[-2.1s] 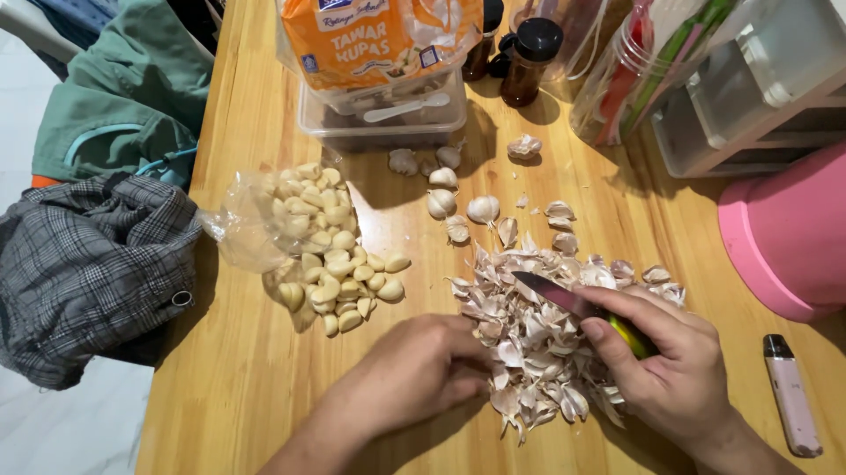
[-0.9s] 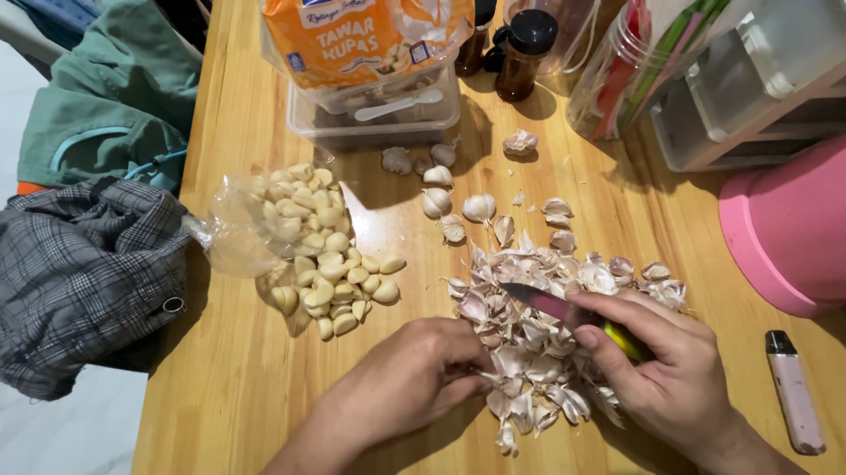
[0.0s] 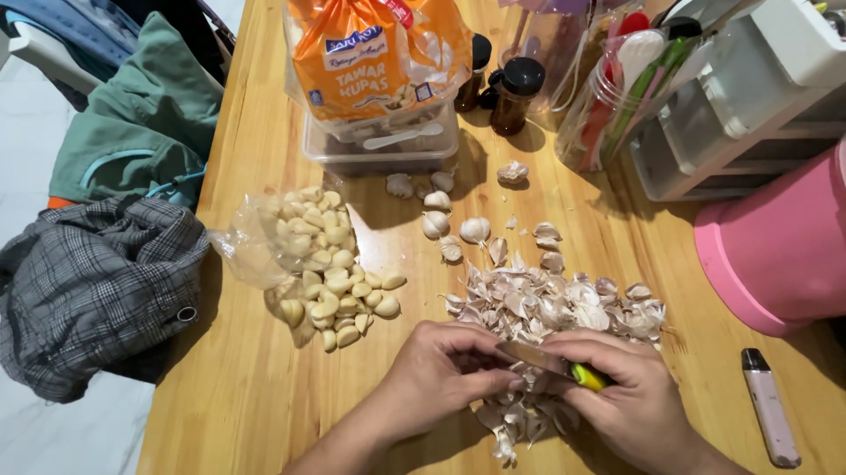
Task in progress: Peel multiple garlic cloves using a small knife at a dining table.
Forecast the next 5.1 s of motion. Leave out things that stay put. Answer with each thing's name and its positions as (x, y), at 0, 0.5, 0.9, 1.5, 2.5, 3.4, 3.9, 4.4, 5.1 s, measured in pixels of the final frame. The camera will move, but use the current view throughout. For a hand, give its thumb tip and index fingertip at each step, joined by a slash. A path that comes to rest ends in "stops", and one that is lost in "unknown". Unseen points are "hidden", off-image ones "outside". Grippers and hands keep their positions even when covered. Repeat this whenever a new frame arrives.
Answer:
small knife with yellow-green handle: (555, 364) (574, 346) (583, 340) (567, 356) (563, 383) (556, 393) (566, 382) (580, 352) (553, 379)
left hand: (512, 380)/(513, 364) (476, 403)/(490, 385) (494, 401)/(493, 384) (526, 383)/(533, 357) (515, 379)/(521, 369) (517, 381)/(519, 362) (524, 381)/(506, 362) (525, 381)/(505, 363) (520, 373)/(520, 355)
right hand: (557, 384)/(549, 353) (573, 364)/(564, 334) (571, 365)/(556, 343) (555, 378)/(540, 360) (548, 390)/(551, 364) (544, 393)/(552, 376) (558, 402)/(562, 379) (566, 369)/(566, 351) (551, 393)/(542, 364)

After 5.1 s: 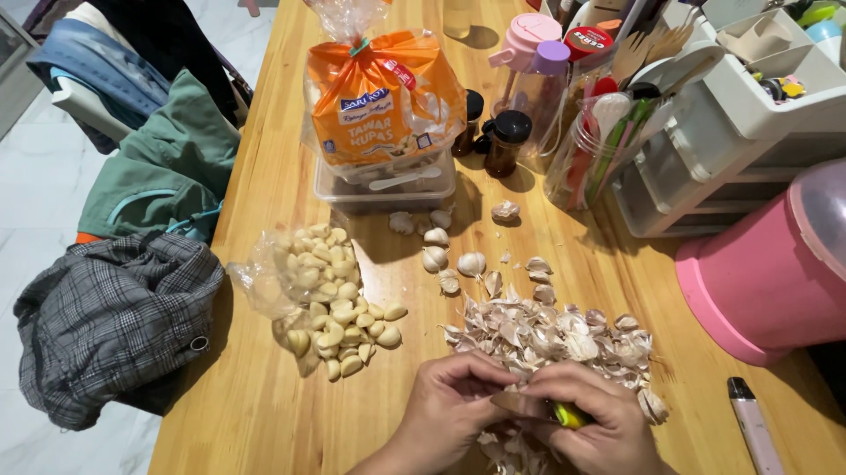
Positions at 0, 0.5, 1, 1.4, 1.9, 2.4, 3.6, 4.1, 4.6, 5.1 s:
small knife with yellow-green handle: (545, 408) (555, 391) (538, 397) (533, 391) (534, 390) (530, 393) (531, 384) (529, 389) (543, 373) (544, 357)
small garlic clove: (514, 389) (525, 393) (503, 368) (501, 367) (505, 370) (503, 371) (503, 370) (502, 376) (497, 366) (438, 319)
left hand: (512, 401)/(512, 383) (517, 398)/(532, 382) (491, 380)/(497, 356) (485, 378)/(492, 359) (487, 387)/(493, 364) (489, 398)/(493, 365) (493, 378)/(501, 362) (497, 392)/(498, 371) (493, 378)/(494, 354) (438, 328)/(435, 301)
right hand: (543, 422)/(533, 392) (544, 411)/(535, 383) (546, 419)/(538, 392) (544, 411)/(537, 384) (543, 407)/(536, 383) (539, 411)/(537, 382) (544, 404)/(533, 376) (540, 408)/(524, 383) (551, 390)/(537, 364) (553, 369)/(547, 327)

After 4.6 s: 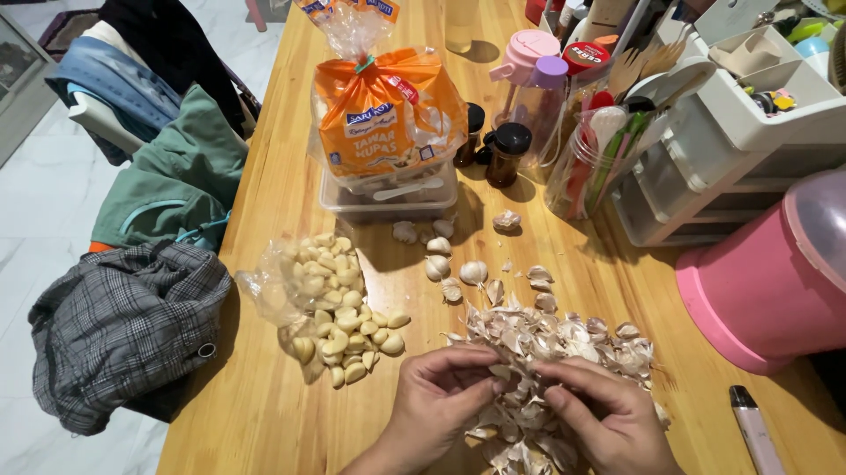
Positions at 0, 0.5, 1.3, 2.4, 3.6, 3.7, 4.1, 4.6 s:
small knife with yellow-green handle: (545, 381) (546, 365) (564, 355) (627, 300) (553, 386) (548, 385) (548, 379) (548, 396)
small garlic clove: (500, 373) (442, 326) hidden hidden hidden hidden hidden hidden
plump garlic clove: (494, 292) (494, 292) (494, 292) hidden hidden hidden hidden (521, 370)
left hand: (495, 385)/(497, 362) (441, 335)/(438, 308) (368, 312)/(364, 299) (515, 279)/(508, 266) (509, 386)/(521, 373) (507, 388)/(522, 376) (504, 373)/(514, 354) (510, 378)/(514, 366)
right hand: (553, 398)/(539, 372) (554, 376)/(548, 335) (572, 371)/(569, 337) (632, 315)/(636, 291) (558, 405)/(547, 367) (557, 404)/(546, 369) (554, 397)/(544, 365) (558, 416)/(550, 371)

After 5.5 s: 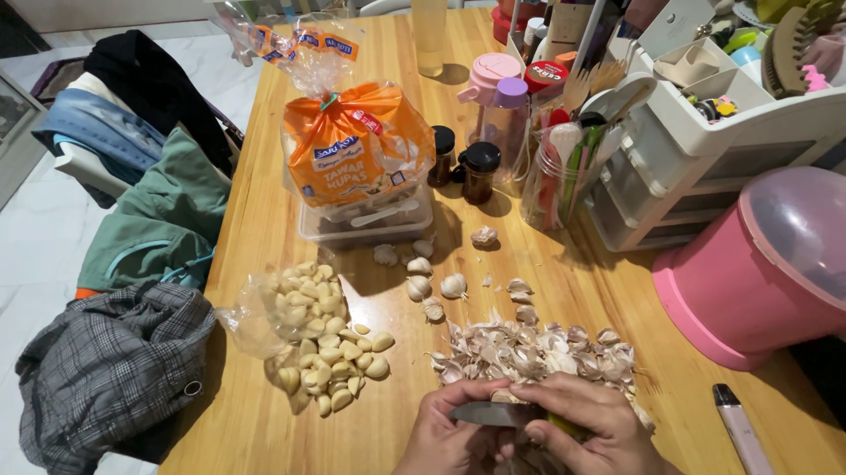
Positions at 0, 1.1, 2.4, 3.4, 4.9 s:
small knife with yellow-green handle: (525, 416) (535, 396) (541, 379) (538, 381) (533, 394)
plump garlic clove: (504, 397) (515, 418) (484, 377) (500, 395) (501, 397)
left hand: (495, 409)/(507, 388) (512, 434)/(513, 399) (483, 396)/(477, 351) (492, 410)/(494, 373) (490, 405)/(499, 385)
right hand: (532, 430)/(520, 391) (552, 409)/(539, 389) (552, 393)/(550, 341) (546, 399)/(538, 359) (549, 404)/(525, 387)

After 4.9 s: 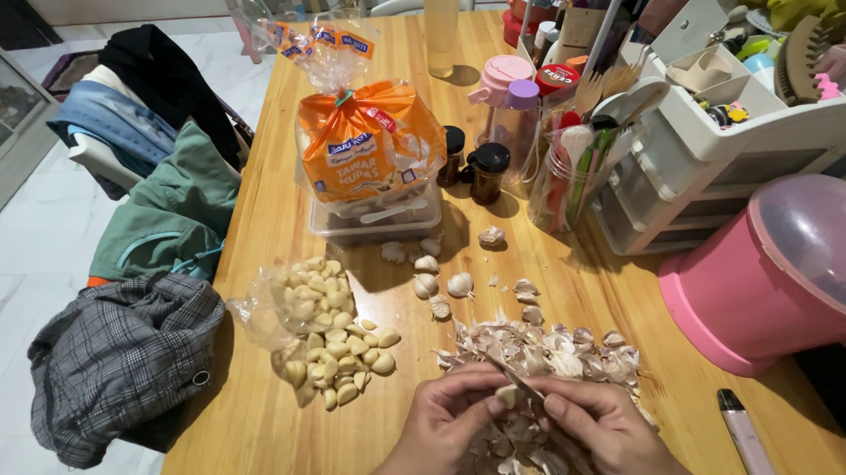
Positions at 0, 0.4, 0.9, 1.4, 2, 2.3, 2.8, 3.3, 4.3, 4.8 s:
small knife with yellow-green handle: (538, 395) (539, 395) (558, 369) (567, 361) (561, 359) (562, 358) (566, 349) (593, 330) (568, 360) (533, 409)
plump garlic clove: (508, 396) (502, 391) (478, 367) (484, 369) hidden hidden hidden hidden hidden hidden
tapered garlic clove: (525, 285) (525, 285) (525, 285) (525, 285) (525, 285) (525, 285) (525, 285) (525, 285) (480, 347) (505, 390)
left hand: (496, 404)/(505, 384) (501, 405)/(508, 378) (479, 378)/(486, 353) (475, 375)/(488, 357) (368, 325)/(364, 310) (335, 337)/(333, 332) (391, 331)/(390, 324) (507, 304)/(509, 282) (486, 364)/(492, 341) (486, 409)/(490, 387)
right hand: (554, 405)/(529, 388) (547, 405)/(524, 381) (565, 376)/(556, 332) (574, 372)/(568, 356) (565, 373)/(565, 345) (566, 374)/(562, 348) (570, 365)/(564, 341) (597, 343)/(592, 320) (572, 375)/(565, 343) (541, 428)/(531, 381)

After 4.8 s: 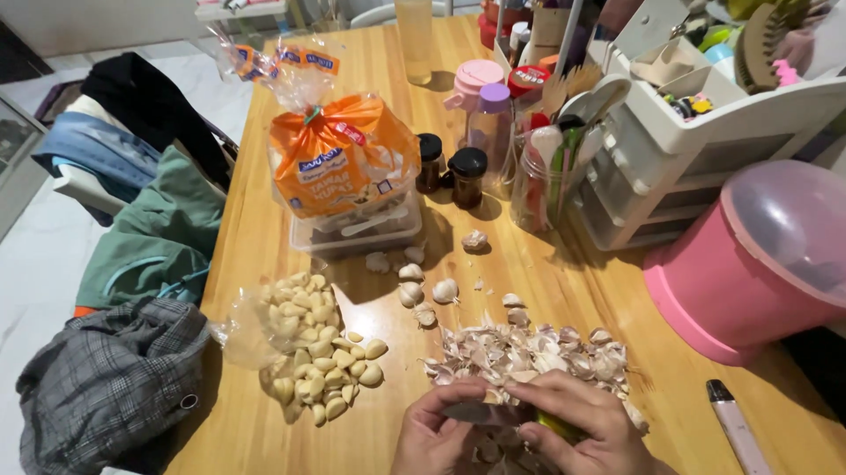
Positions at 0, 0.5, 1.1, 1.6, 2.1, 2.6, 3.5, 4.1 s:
small knife with yellow-green handle: (517, 416) (515, 428) (514, 426) (519, 423) (517, 437) (527, 402) (573, 373) (534, 368)
tapered garlic clove: (494, 396) (498, 412) (504, 420) (509, 427) (496, 427) (505, 425) (502, 429) (477, 392)
left hand: (475, 417)/(478, 395) (491, 447)/(488, 405) (502, 442)/(495, 410) (496, 434)/(500, 414) (499, 448)/(493, 421) (500, 443)/(506, 403) (496, 450)/(510, 406) (474, 409)/(474, 376)
right hand: (525, 435)/(513, 388) (525, 442)/(509, 399) (523, 441)/(515, 405) (535, 436)/(517, 418) (532, 448)/(514, 429) (544, 415)/(529, 397) (585, 378)/(569, 358) (545, 379)/(536, 345)

